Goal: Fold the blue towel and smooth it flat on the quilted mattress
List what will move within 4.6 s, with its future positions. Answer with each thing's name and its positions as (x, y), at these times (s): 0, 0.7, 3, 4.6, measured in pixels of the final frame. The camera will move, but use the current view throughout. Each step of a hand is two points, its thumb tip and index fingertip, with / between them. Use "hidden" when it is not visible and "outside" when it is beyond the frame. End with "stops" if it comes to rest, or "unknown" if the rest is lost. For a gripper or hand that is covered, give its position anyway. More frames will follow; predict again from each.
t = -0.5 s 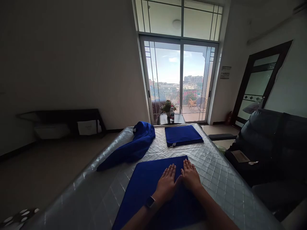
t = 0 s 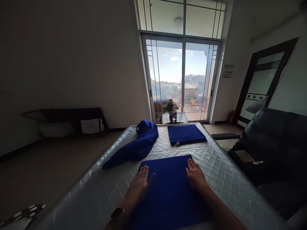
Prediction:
right hand: (186, 169)/(188, 160) (185, 172)/(187, 163) (190, 194)/(190, 180) (194, 212)/(194, 193)

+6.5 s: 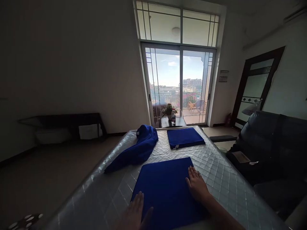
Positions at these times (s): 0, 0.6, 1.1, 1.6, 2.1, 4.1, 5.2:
left hand: (150, 209)/(146, 193) (176, 180)/(172, 171) (154, 180)/(147, 172) unknown
right hand: (186, 178)/(188, 169) (187, 178)/(188, 168) (186, 178)/(188, 169) (183, 165)/(185, 158) (184, 165)/(186, 158) (184, 168)/(186, 160) (186, 170)/(187, 162)

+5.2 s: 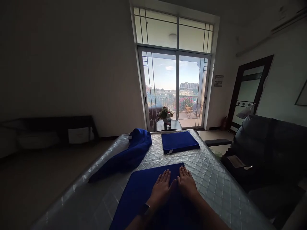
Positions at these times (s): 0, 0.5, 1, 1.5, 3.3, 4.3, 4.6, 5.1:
left hand: (174, 182)/(171, 172) (138, 186)/(133, 178) (138, 187)/(133, 179) (145, 186)/(141, 176) (174, 206)/(172, 188) outside/(133, 209) outside/(140, 209) (187, 227)/(186, 199)
right hand: (178, 178)/(180, 168) (178, 177)/(180, 168) (177, 180)/(180, 170) (177, 187)/(180, 176) (181, 209)/(181, 191) (180, 209)/(182, 192) (182, 221)/(184, 200) (184, 224)/(183, 203)

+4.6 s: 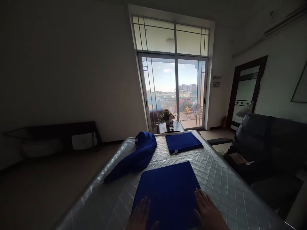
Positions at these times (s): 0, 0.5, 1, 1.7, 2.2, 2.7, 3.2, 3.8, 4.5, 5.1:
left hand: (156, 222)/(154, 201) (198, 213)/(195, 190) unknown
right hand: (193, 209)/(193, 192) (195, 213)/(193, 195) (194, 212)/(193, 195) (186, 179)/(189, 170) (188, 181)/(187, 172) (187, 180)/(189, 171) (185, 177)/(187, 169) (182, 169)/(184, 162) stops

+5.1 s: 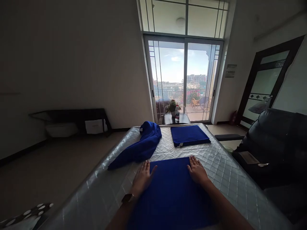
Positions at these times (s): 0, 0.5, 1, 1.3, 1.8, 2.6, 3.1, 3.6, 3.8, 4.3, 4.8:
left hand: (155, 168)/(148, 162) (155, 168)/(148, 162) (154, 167)/(148, 161) (179, 173)/(175, 163) (169, 175)/(167, 166) (152, 176)/(146, 168) (152, 175)/(144, 168) (199, 188)/(194, 173) (185, 186)/(180, 173) (157, 187)/(151, 175) unknown
right hand: (188, 166)/(190, 158) (188, 166)/(190, 158) (189, 172)/(191, 163) (190, 172)/(191, 163) (190, 172)/(192, 163) (189, 172)/(192, 163) (190, 183)/(193, 171) (193, 184)/(191, 172) (192, 182)/(193, 171) (192, 183)/(193, 171) (195, 200)/(196, 184)

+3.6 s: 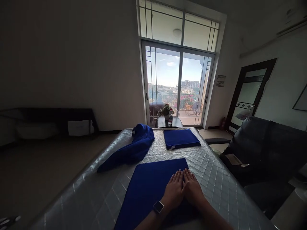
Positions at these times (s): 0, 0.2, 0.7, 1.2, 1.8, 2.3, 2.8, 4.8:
left hand: (188, 185)/(184, 173) (175, 184)/(171, 173) (149, 186)/(143, 176) unknown
right hand: (182, 182)/(182, 172) (182, 181)/(183, 171) (181, 181)/(183, 171) (184, 196)/(185, 182) (186, 197)/(185, 184) (185, 196)/(186, 183) (187, 211)/(187, 194) (183, 181)/(183, 171)

